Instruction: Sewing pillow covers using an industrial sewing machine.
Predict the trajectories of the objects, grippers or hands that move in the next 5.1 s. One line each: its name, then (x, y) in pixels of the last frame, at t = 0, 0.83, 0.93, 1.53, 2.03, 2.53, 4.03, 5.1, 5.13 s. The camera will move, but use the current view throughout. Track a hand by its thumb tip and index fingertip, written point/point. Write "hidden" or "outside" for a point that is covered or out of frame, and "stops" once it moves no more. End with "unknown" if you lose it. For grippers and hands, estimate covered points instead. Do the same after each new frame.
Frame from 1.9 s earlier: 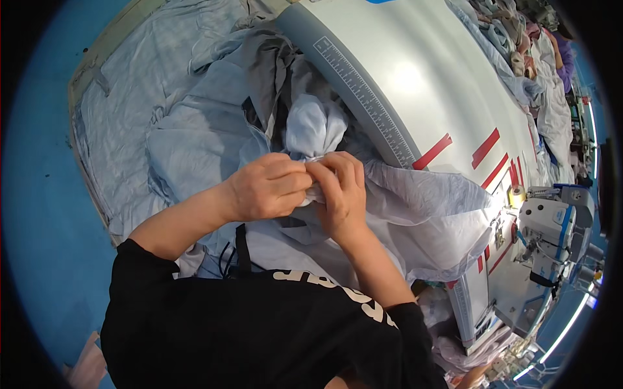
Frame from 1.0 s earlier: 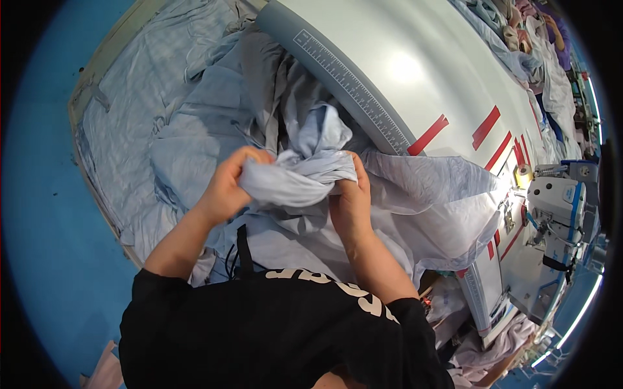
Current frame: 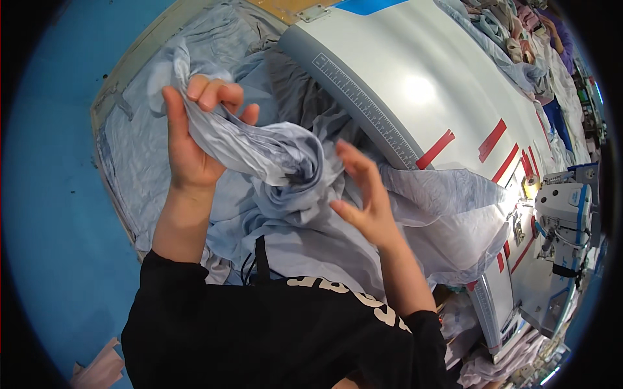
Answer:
blue marbled fabric piece: (273, 159) (372, 138) (389, 143) (407, 170) (372, 220) (351, 233) (350, 201) (360, 195) (358, 194)
left hand: (162, 91)/(188, 101) (314, 175)/(312, 163) (316, 183)/(312, 172) (289, 237)/(288, 229) (284, 265)/(293, 258) (358, 208)/(359, 209) (214, 144)/(217, 134) (298, 209)/(292, 203) (297, 204)/(290, 201)
right hand: (326, 206)/(338, 154) (414, 145)/(401, 105) (443, 137)/(423, 106) (493, 160)/(491, 146) (498, 263)/(499, 239) (402, 320)/(398, 327) (447, 246)/(444, 222) (464, 226)/(464, 217) (464, 225)/(464, 216)

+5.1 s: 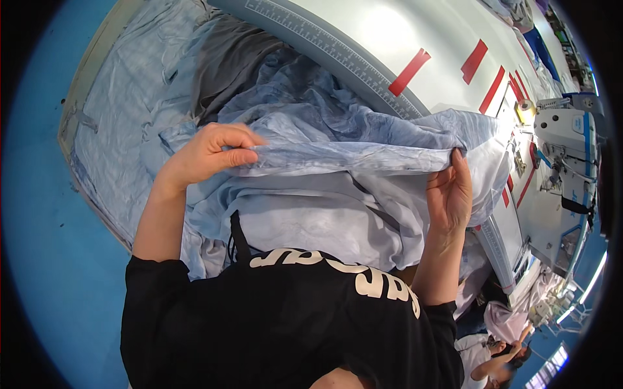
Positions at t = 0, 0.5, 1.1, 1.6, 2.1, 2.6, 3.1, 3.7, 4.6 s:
blue marbled fabric piece: (326, 136) (299, 132) (280, 138) (243, 163) (236, 160) (227, 165) (246, 166) (259, 162) (303, 150)
left hand: (258, 163)/(251, 163) (217, 161)/(215, 159) (205, 185)/(201, 168) (175, 216)/(177, 213) (112, 207)/(109, 219) (126, 208)/(123, 220) (122, 200)/(128, 210) (116, 192)/(119, 202) (185, 154)/(185, 136)
right hand: (460, 156)/(458, 146) (455, 138)/(451, 132) (453, 141)/(453, 131) (286, 226)/(272, 194) (346, 187)/(331, 178) (334, 205)/(332, 204) (400, 182)/(396, 180) (396, 182)/(394, 185) (424, 182)/(434, 178)

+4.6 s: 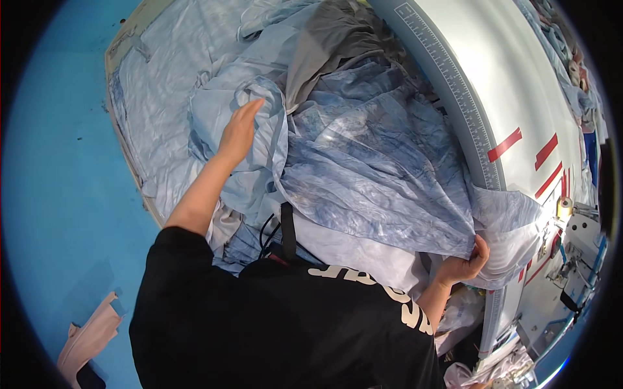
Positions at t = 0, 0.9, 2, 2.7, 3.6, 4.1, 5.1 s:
blue marbled fabric piece: (375, 165) (287, 132) (273, 96) (280, 91) (287, 89) (414, 158) (407, 170)
dark gray fabric piece: (331, 44) (260, 24) (299, 31) (298, 27) (305, 27) (322, 59) (322, 59)
right hand: (468, 237)/(479, 238) (424, 205)/(410, 194) (479, 160)/(471, 156) (481, 116)/(469, 119) (489, 114)/(480, 127) (462, 195)/(465, 184) (449, 197)/(463, 205)

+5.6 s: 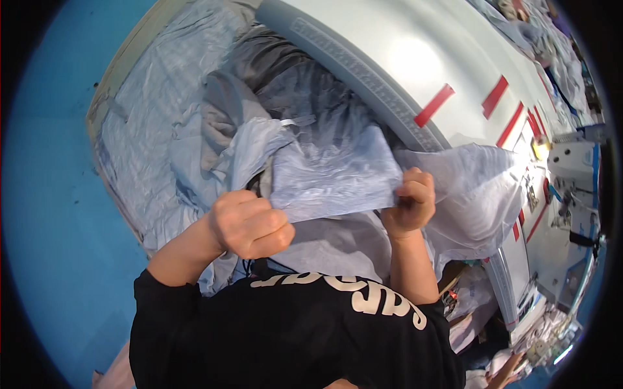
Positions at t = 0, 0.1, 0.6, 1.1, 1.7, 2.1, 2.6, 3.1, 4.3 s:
blue marbled fabric piece: (333, 170) (329, 163) (331, 142) stops
pale lavender fabric with blue patterned edge: (448, 209) (448, 209) (448, 209) (446, 218) (435, 200) (401, 206) (464, 225) (483, 200) (456, 207)
left hand: (273, 222)/(279, 228) (266, 216)/(271, 226) (297, 180)/(298, 190) (291, 7)/(297, 3) (198, 18)/(199, 10) (227, 77)/(225, 71) (499, 203)/(519, 198) (502, 188)/(524, 171) (450, 186)/(477, 153)
right hand: (385, 187)/(396, 185) (380, 181)/(387, 184) (502, 247)/(509, 245) (465, 262)/(469, 259) (510, 239)/(511, 236) (503, 255)/(504, 252) (528, 212)/(531, 205) (520, 192)/(521, 180) (409, 304)/(406, 295)

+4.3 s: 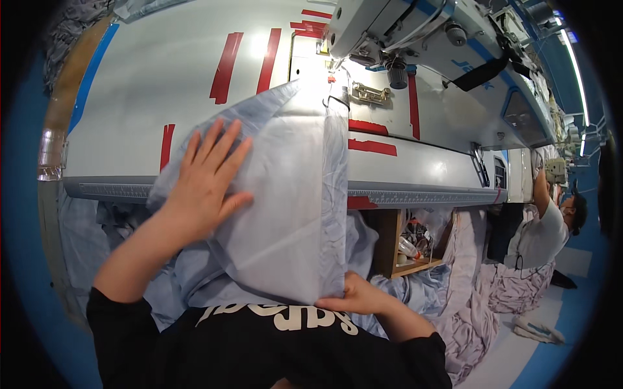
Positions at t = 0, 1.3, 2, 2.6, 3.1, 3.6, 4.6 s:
pale lavender fabric with blue patterned edge: (273, 204) (260, 190) (270, 155) (261, 138) (148, 210) (179, 178) (252, 172)
left hand: (248, 195)/(246, 140) (325, 300)/(316, 296) (249, 96)/(242, 55) (249, 32)/(251, 7) unknown
right hand: (320, 307)/(317, 298) (346, 271)/(346, 260) (341, 289)/(342, 289) (338, 275)/(338, 272) (107, 88)/(88, 84) (225, 209)/(227, 160) (368, 328)/(371, 319)

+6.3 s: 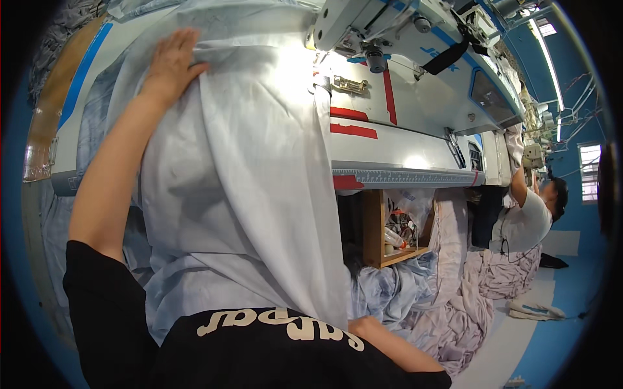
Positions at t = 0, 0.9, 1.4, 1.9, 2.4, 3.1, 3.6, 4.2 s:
pale lavender fabric with blue patterned edge: (238, 170) (247, 159) (240, 149) (234, 158) (249, 146) (248, 123) (242, 140) (242, 120)
left hand: (207, 58)/(198, 30) (219, 146)/(198, 94) (222, 58)/(219, 22) (341, 286)/(326, 293) (215, 123)/(196, 73) (213, 37)/(189, 14) (189, 95)/(178, 93) (195, 35)/(184, 34)
right hand: (345, 341)/(345, 335) (334, 277)/(336, 279) (324, 307)/(341, 305) (338, 245)/(324, 224) (341, 279)/(339, 274) (337, 290)/(339, 289) (336, 293)/(340, 298) (336, 281)/(338, 285)

